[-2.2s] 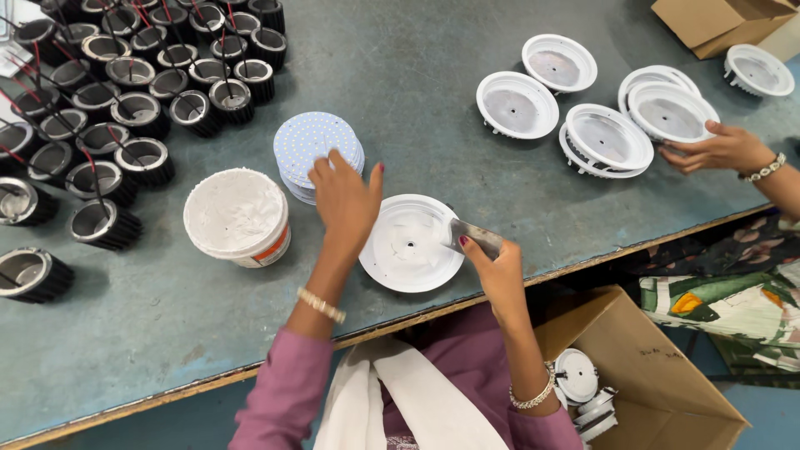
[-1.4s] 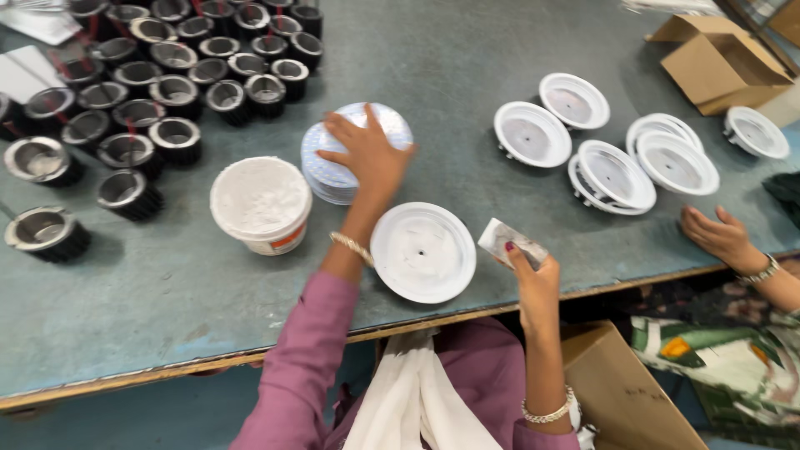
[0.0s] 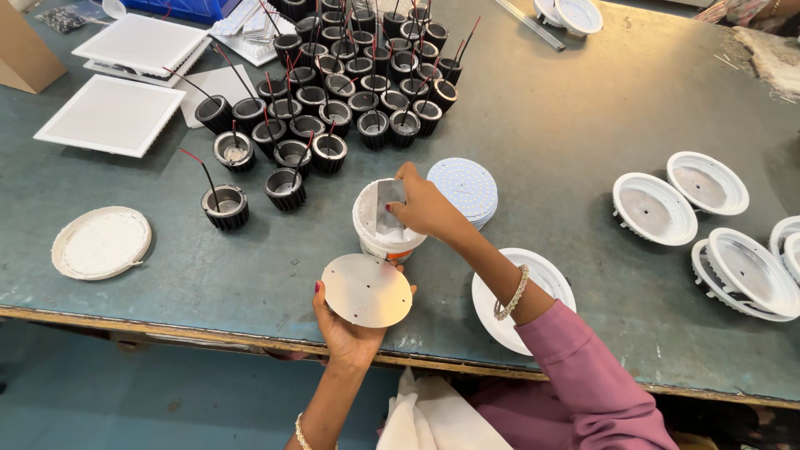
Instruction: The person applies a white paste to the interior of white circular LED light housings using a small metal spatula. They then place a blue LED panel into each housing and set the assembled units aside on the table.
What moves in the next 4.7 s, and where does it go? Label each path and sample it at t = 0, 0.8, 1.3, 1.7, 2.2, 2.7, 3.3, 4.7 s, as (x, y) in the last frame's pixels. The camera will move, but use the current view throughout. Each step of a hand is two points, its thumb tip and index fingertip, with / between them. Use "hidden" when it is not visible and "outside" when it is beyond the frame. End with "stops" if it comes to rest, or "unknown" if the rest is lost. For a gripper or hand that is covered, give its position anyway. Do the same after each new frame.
small metal spatula: (391, 204) (382, 205) (402, 200) (426, 187) (424, 220) (422, 261) (409, 180) (438, 221)
round blue LED panel with metal back: (366, 290) (352, 289) (283, 256) (294, 216) (429, 242) (420, 248) (304, 245) (413, 241)
left hand: (316, 281)/(362, 256) (298, 280)/(346, 253) (217, 266)/(273, 213) (232, 223)/(286, 176) (382, 238)/(433, 202) (371, 235)/(428, 206) (249, 250)/(290, 204) (359, 239)/(409, 203)
right hand: (390, 206)/(401, 181) (387, 206)/(382, 191) (410, 203)/(395, 195) (432, 191)/(423, 177) (447, 258)/(435, 218) (452, 299)/(429, 265) (414, 178)/(404, 162) (453, 259)/(449, 223)

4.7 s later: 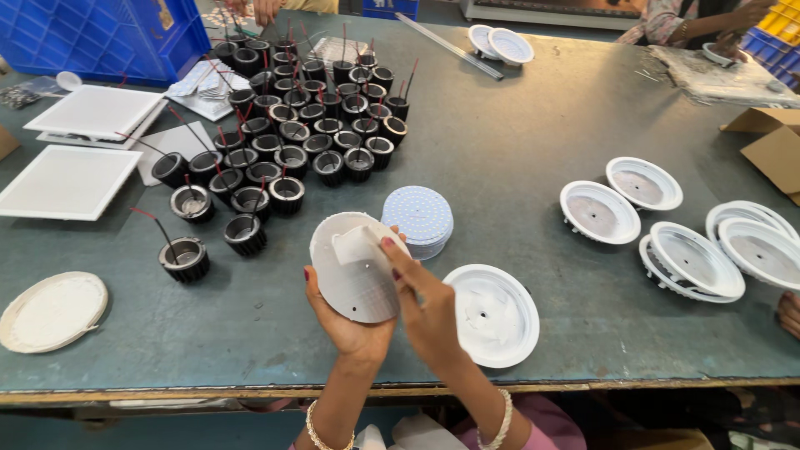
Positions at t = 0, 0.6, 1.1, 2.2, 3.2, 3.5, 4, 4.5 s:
small metal spatula: (379, 244) (483, 281) (523, 287) (527, 326) (555, 316) (540, 324) (536, 320) (529, 339)
round blue LED panel with metal back: (359, 266) (418, 283) (480, 302) (499, 306) (507, 316) (505, 314) (501, 305) (504, 301)
left hand: (305, 271)/(353, 231) (378, 281)/(417, 251) (470, 298)/(482, 269) (487, 281)/(511, 284) (478, 267)/(528, 291) (469, 267)/(520, 284) (464, 272)/(513, 274) (501, 296)/(491, 254)
right hand: (398, 277)/(388, 244) (480, 288)/(476, 269) (513, 287)/(513, 270) (523, 327)/(525, 306) (542, 317)/(545, 298) (549, 333)/(537, 307) (545, 337)/(541, 315) (524, 337)/(521, 320)

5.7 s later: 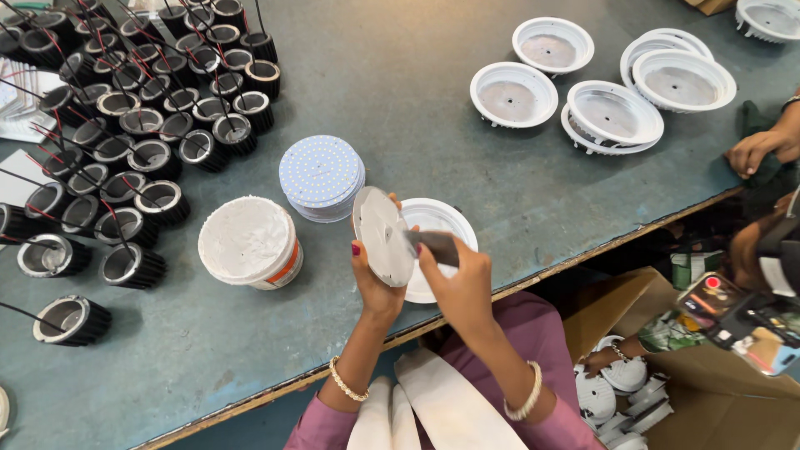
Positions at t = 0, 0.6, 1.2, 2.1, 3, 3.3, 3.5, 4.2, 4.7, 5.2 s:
small metal spatula: (431, 246) (431, 218) (424, 243) (433, 299) (542, 207) (544, 205) (538, 207) (550, 207) (566, 202) (556, 195)
round blue LED panel with metal back: (382, 236) (406, 250) (407, 261) (393, 248) (425, 253) (418, 252) (416, 215) (479, 19) outside outside
white circular light housing: (424, 249) (424, 249) (424, 249) (424, 249) (424, 249) (419, 252) (416, 212) (482, 13) outside outside
white circular light housing: (512, 94) (512, 94) (512, 94) (512, 94) (512, 94) (512, 94) (512, 94) (512, 94) (492, 132) (418, 246)
left hand: (353, 244)/(373, 199) (374, 252)/(399, 217) (364, 245)/(410, 225) (339, 231)/(399, 210) (444, 258)/(428, 208) (377, 254)/(371, 254) (381, 227)/(371, 227) (486, 61)/(460, 36) (451, 131)/(447, 119) (379, 249)/(370, 253)
right hand: (419, 249)/(420, 235) (423, 219)/(422, 202) (419, 242)/(413, 225) (453, 311)/(424, 288) (543, 211)/(536, 195) (545, 209)/(539, 196) (543, 208)/(535, 197) (554, 206)/(539, 197) (569, 208)/(566, 194) (558, 201)/(556, 187)

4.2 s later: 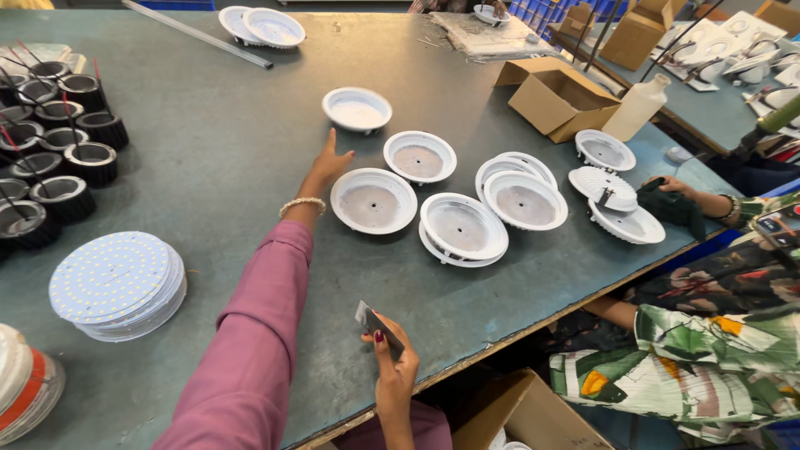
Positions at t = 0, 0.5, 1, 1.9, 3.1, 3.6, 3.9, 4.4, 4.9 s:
small metal spatula: (379, 330) (401, 322) (388, 314) (391, 318) hidden outside outside outside outside
round blue LED panel with metal back: (356, 112) (370, 76) (370, 76) (370, 76) (370, 76) (370, 76) (370, 76) hidden hidden
white circular light housing: (356, 109) (370, 74) (370, 74) (370, 74) (370, 74) (370, 74) (370, 74) hidden hidden
white circular light housing: (372, 201) (343, 231) (191, 384) (183, 388) stops
white paste tub with orange label: (19, 385) (19, 385) (19, 385) (19, 385) (1, 389) outside outside outside outside
left hand: (354, 154)/(330, 127) (305, 222)/(304, 210) (144, 385)/(134, 389) outside outside stops
right hand: (379, 331)/(371, 315) (400, 332)/(404, 312) (387, 323)/(390, 304) (393, 323)/(395, 314) outside outside outside outside outside

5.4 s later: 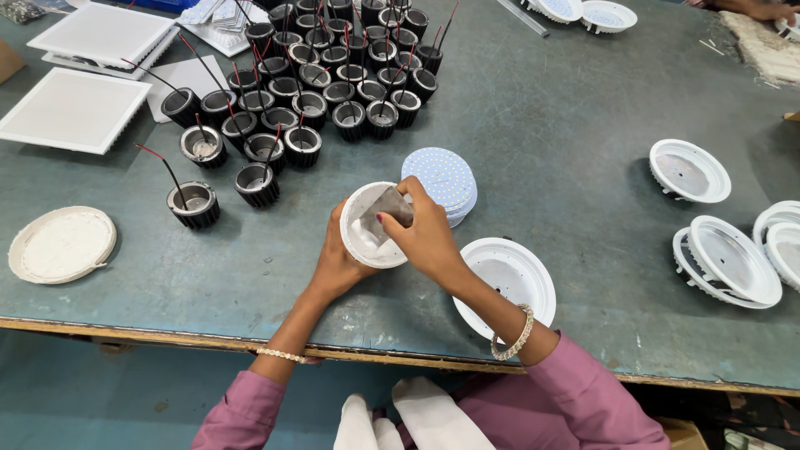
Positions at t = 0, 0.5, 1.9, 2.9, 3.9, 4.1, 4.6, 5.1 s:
small metal spatula: (386, 215) (367, 227) (522, 260) (510, 297) (492, 288) (488, 287) (492, 280) (496, 281)
left hand: (390, 262)/(356, 197) (389, 261)/(356, 199) (417, 302)/(413, 301) (465, 268)/(455, 270) (485, 296)/(483, 284) (486, 290)/(484, 282) stops
right hand: (383, 217)/(397, 200) (368, 229)/(372, 208) (540, 279)/(524, 255) (529, 314)/(515, 296) (522, 293)/(534, 272) (545, 306)/(556, 301) (535, 333)/(540, 323) (521, 327)/(518, 330)

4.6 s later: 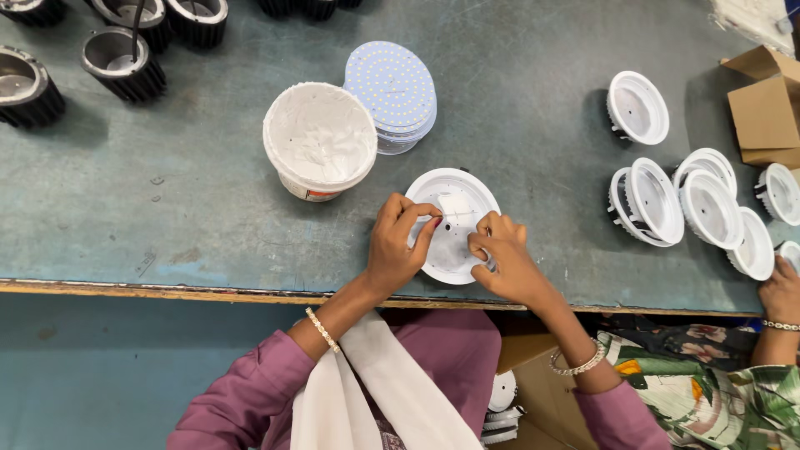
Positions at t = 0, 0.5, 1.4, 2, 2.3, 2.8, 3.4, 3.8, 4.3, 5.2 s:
small metal spatula: (448, 217) (452, 219) (453, 219) (454, 223) (482, 231) (502, 204) (451, 198) (457, 259) (497, 231) (484, 202)
left hand: (435, 223)/(435, 214) (439, 222)/(437, 213) (441, 222)/(441, 214) (442, 226)/(444, 219) (472, 229)/(475, 221) (421, 195)/(410, 207) (424, 189)/(416, 206) stops
right hand: (479, 273)/(486, 263) (466, 265)/(459, 266) (484, 265)/(491, 264) (505, 264)/(498, 251) (484, 237)/(487, 218) (497, 205)/(500, 208) (449, 203)/(448, 192) (478, 266)/(444, 251) (498, 236)/(484, 221) (480, 204)/(482, 195)

